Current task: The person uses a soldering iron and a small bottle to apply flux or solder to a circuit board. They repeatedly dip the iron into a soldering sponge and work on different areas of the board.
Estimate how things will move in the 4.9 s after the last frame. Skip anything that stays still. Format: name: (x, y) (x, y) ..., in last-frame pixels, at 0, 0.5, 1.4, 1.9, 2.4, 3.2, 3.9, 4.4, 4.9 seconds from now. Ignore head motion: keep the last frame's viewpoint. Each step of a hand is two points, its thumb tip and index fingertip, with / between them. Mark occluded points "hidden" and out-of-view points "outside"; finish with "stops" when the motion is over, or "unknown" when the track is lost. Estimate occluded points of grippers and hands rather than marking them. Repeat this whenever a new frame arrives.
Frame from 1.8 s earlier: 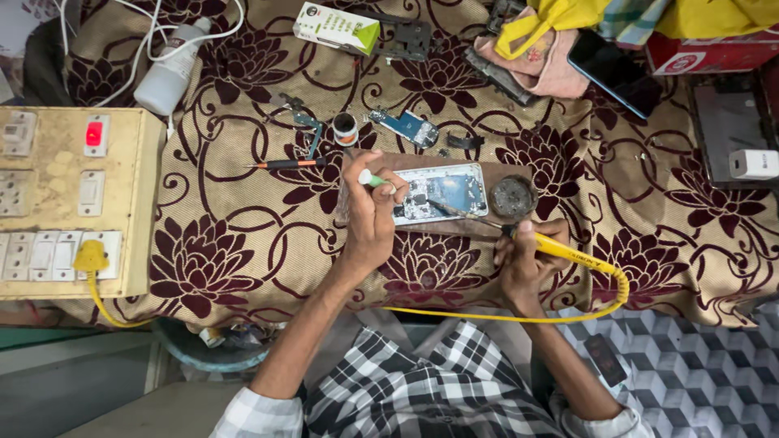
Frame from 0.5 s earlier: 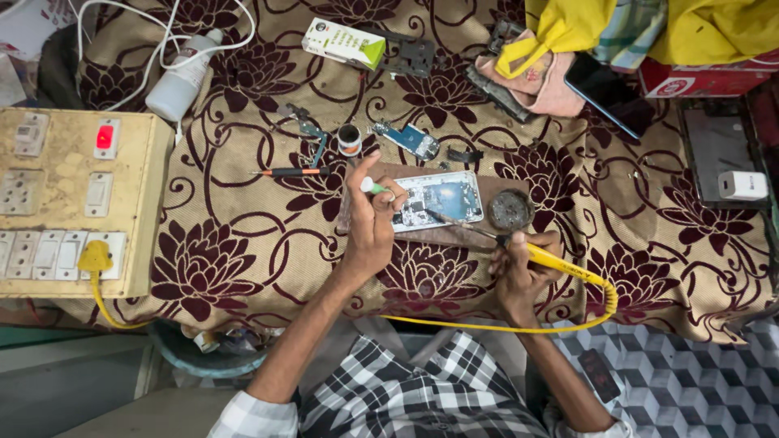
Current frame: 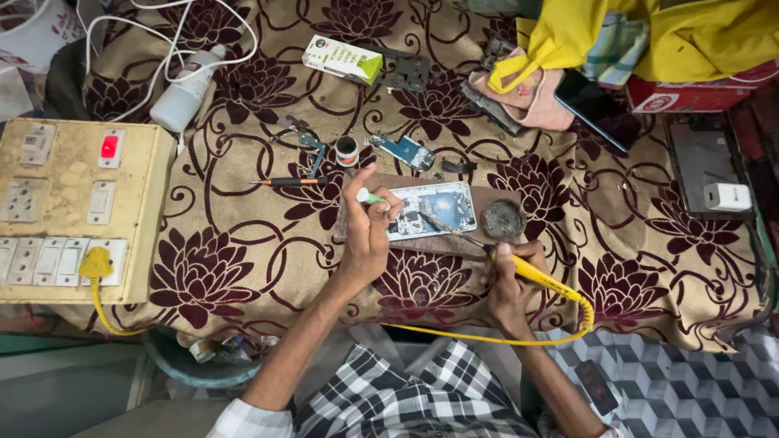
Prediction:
left hand: (380, 201)/(377, 168) (372, 198)/(365, 167) (372, 200)/(373, 178) (372, 204)/(370, 174) (375, 201)/(370, 171) (380, 197)/(374, 166) (379, 201)/(371, 167) (375, 200)/(365, 165) (367, 194)/(361, 165)
right hand: (504, 247)/(509, 257) (507, 255)/(510, 266) (507, 254)/(502, 249) (508, 249)/(501, 251) (506, 248)/(500, 251) (499, 246)/(494, 243) (508, 244)/(502, 249) stops

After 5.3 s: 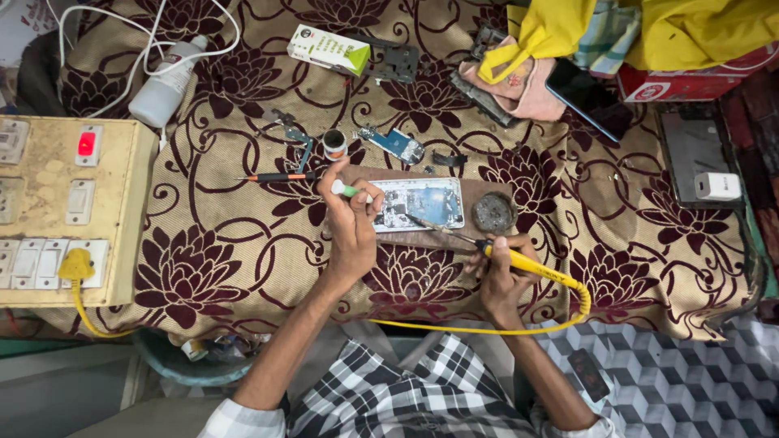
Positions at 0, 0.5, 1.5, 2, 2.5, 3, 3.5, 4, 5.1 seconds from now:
yellow soldering iron: (510, 257) (503, 263) (479, 272) (487, 266) (483, 282) (484, 286) (476, 284) (480, 277) (483, 284)
green and white screwdriver: (351, 192) (353, 189) (346, 178) (345, 179) (343, 171) (343, 167) (346, 177) (344, 182) (363, 198)
left hand: (358, 192)/(351, 161) (360, 188)/(349, 156) (353, 176)/(351, 157) (352, 181)/(348, 157) (345, 168)/(345, 146) (348, 169)/(349, 148) (355, 181)/(352, 156) (353, 186)/(351, 164) (345, 219)/(371, 211)
right hand: (502, 240)/(494, 249) (493, 240)/(492, 255) (465, 249)/(465, 247) (475, 239)/(478, 256) (469, 254)/(475, 268) (464, 271)/(465, 268) (461, 270)/(468, 269) (472, 286)/(482, 263) (470, 262)/(471, 273)

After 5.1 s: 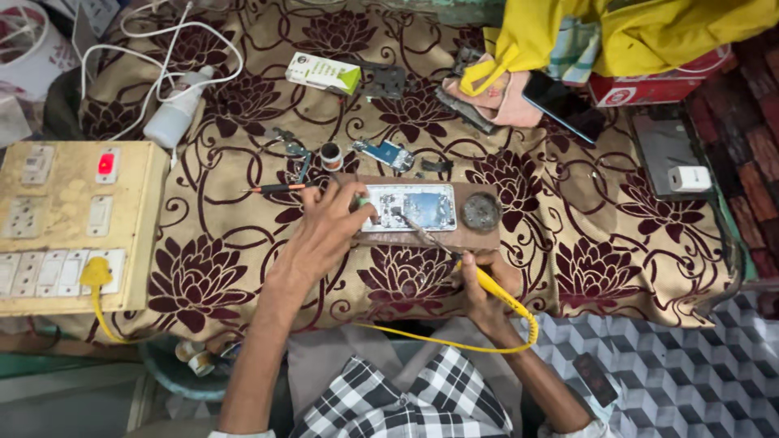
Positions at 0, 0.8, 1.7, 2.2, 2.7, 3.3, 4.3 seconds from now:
yellow soldering iron: (480, 276) (482, 265) (502, 272) (491, 266) (490, 239) (514, 249) (512, 248)
green and white screwdriver: (364, 203) (351, 202) (351, 202) (351, 202) (356, 206) (344, 174) (376, 185)
left hand: (348, 221)/(372, 212) (415, 326)/(432, 297) (362, 398)/(371, 371) (391, 342)/(399, 321) (325, 227)/(373, 194) (346, 181)/(332, 158) (377, 185)/(370, 158)
right hand: (466, 256)/(468, 267) (467, 248)/(469, 255) (489, 248)/(482, 261) (477, 252)/(475, 250) (479, 246)/(491, 228) (507, 237)/(503, 235) (508, 233)/(504, 239)

